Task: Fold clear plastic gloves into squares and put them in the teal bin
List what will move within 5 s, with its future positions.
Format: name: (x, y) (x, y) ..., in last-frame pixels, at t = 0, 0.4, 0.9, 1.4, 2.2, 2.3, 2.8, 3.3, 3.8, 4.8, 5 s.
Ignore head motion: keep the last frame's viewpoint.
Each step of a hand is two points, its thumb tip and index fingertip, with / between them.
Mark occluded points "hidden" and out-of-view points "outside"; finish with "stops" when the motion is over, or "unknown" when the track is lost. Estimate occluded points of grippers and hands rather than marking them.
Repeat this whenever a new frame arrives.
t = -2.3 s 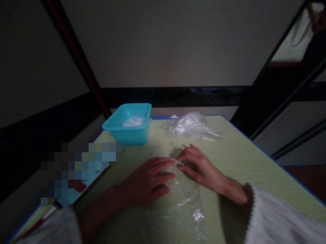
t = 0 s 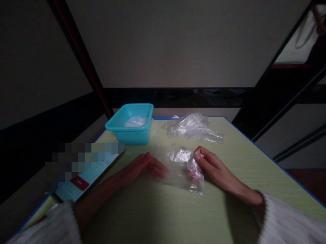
clear plastic glove: (181, 169) (181, 170) (179, 169) (177, 167) (176, 169) (176, 170) (175, 170) (179, 168) (184, 168) (174, 171) (170, 193)
left hand: (157, 154)/(167, 173) (168, 170)/(162, 174) (169, 167)/(159, 171) (163, 163)/(160, 144) (168, 176)/(173, 157) (171, 184)/(176, 161) (175, 197)/(178, 165) (174, 197)/(179, 165) (179, 207)/(184, 179) (143, 140)/(150, 140) (144, 140)/(152, 141)
right hand: (194, 153)/(197, 163) (194, 166)/(194, 152) (191, 168)/(191, 157) (193, 168)/(186, 151) (187, 193)/(178, 161) (188, 203)/(178, 163) (191, 218)/(175, 175) (198, 165)/(190, 153) (195, 152)/(194, 153) (191, 161)/(199, 163) (206, 239)/(208, 232)

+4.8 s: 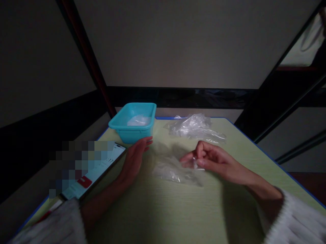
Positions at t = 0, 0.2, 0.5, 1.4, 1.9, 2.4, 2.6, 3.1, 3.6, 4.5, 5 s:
clear plastic glove: (177, 171) (173, 192) (178, 195) (185, 203) (185, 203) (184, 203) (184, 204) (184, 204) (184, 202) (177, 195) (178, 192)
left hand: (146, 140)/(152, 139) (148, 139)/(155, 140) (164, 161)/(170, 156) (185, 232)/(196, 193) (185, 235)/(196, 195) (184, 237)/(196, 195) unknown
right hand: (196, 161)/(203, 163) (212, 240)/(213, 233) (196, 175)/(198, 175) (188, 185)/(198, 181) (191, 183)/(204, 176) (196, 187)/(206, 181) (197, 182)/(208, 180) (182, 180)/(193, 181) (197, 177)/(207, 180) unknown

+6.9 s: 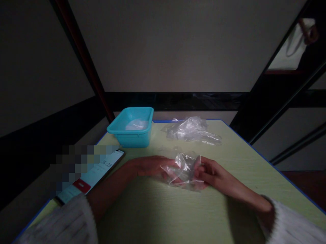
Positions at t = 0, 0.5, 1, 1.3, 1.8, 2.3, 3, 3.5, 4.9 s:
left hand: (179, 167)/(183, 171) (171, 157)/(172, 154) (162, 160)/(165, 146) (160, 160)/(164, 146) (159, 157)/(163, 150) (157, 154)/(160, 145) (159, 154)/(165, 149) (164, 158)/(169, 149) (181, 204)/(190, 175)
right hand: (193, 175)/(197, 172) (192, 166)/(196, 167) (193, 166)/(194, 153) (199, 166)/(195, 161) (202, 167)/(198, 165) (201, 161)/(197, 155) (200, 161)/(193, 155) (200, 162)/(193, 154) (196, 174)/(195, 165)

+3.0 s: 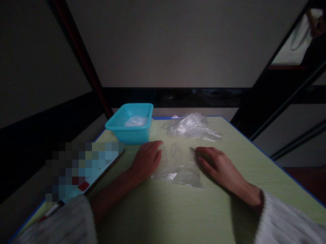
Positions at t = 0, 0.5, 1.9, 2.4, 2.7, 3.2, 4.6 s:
clear plastic glove: (177, 167) (177, 166) (184, 165) (185, 168) (185, 169) (186, 170) (178, 165)
left hand: (159, 151)/(165, 146) (164, 155)/(169, 146) (182, 201)/(191, 172) (182, 207)/(192, 177) (182, 207)/(192, 177) (182, 209)/(195, 181) (165, 188)/(172, 171)
right hand: (201, 158)/(194, 152) (201, 159)/(194, 151) (197, 171)/(196, 162) (194, 176)/(194, 165) (193, 177)/(193, 167) (200, 175)/(194, 170) (191, 190)/(190, 186)

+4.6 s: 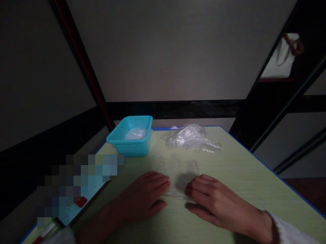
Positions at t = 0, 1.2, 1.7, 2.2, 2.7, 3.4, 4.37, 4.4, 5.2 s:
clear plastic glove: (176, 178) (177, 174) (172, 208) (173, 196) (173, 207) (173, 194) (173, 187) stops
left hand: (164, 203)/(171, 185) (159, 173)/(160, 177) (164, 176)/(156, 182) (161, 190)/(160, 173) (155, 161)/(148, 150) (155, 165)/(154, 161) outside/(207, 222) outside/(207, 222) outside/(206, 222)
right hand: (189, 206)/(188, 202) (197, 171)/(198, 178) (187, 179)/(191, 175) (189, 174)/(192, 169) (194, 205)/(204, 199) (190, 213)/(178, 172) (194, 171)/(192, 178) (193, 171)/(192, 178) (194, 167)/(190, 166)

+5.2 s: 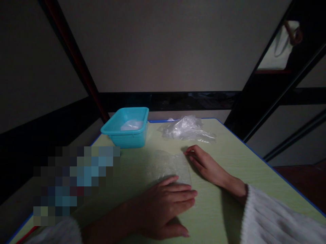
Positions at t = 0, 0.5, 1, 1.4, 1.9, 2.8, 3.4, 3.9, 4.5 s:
clear plastic glove: (169, 173) (169, 173) (170, 173) (169, 172) (174, 179) stops
left hand: (192, 241)/(200, 204) (190, 242)/(199, 205) outside/(201, 204) (188, 234)/(197, 202) (180, 193)/(174, 163) (166, 189)/(162, 158) (160, 187)/(156, 155) (164, 180)/(171, 176) (164, 182)/(170, 177)
right hand: (190, 156)/(186, 155) (184, 171)/(183, 154) (185, 164)/(183, 156) (186, 165)/(181, 160) (177, 192)/(174, 161) (178, 199)/(174, 161) (184, 201)/(175, 160) (193, 206)/(194, 209) (197, 207)/(197, 213)

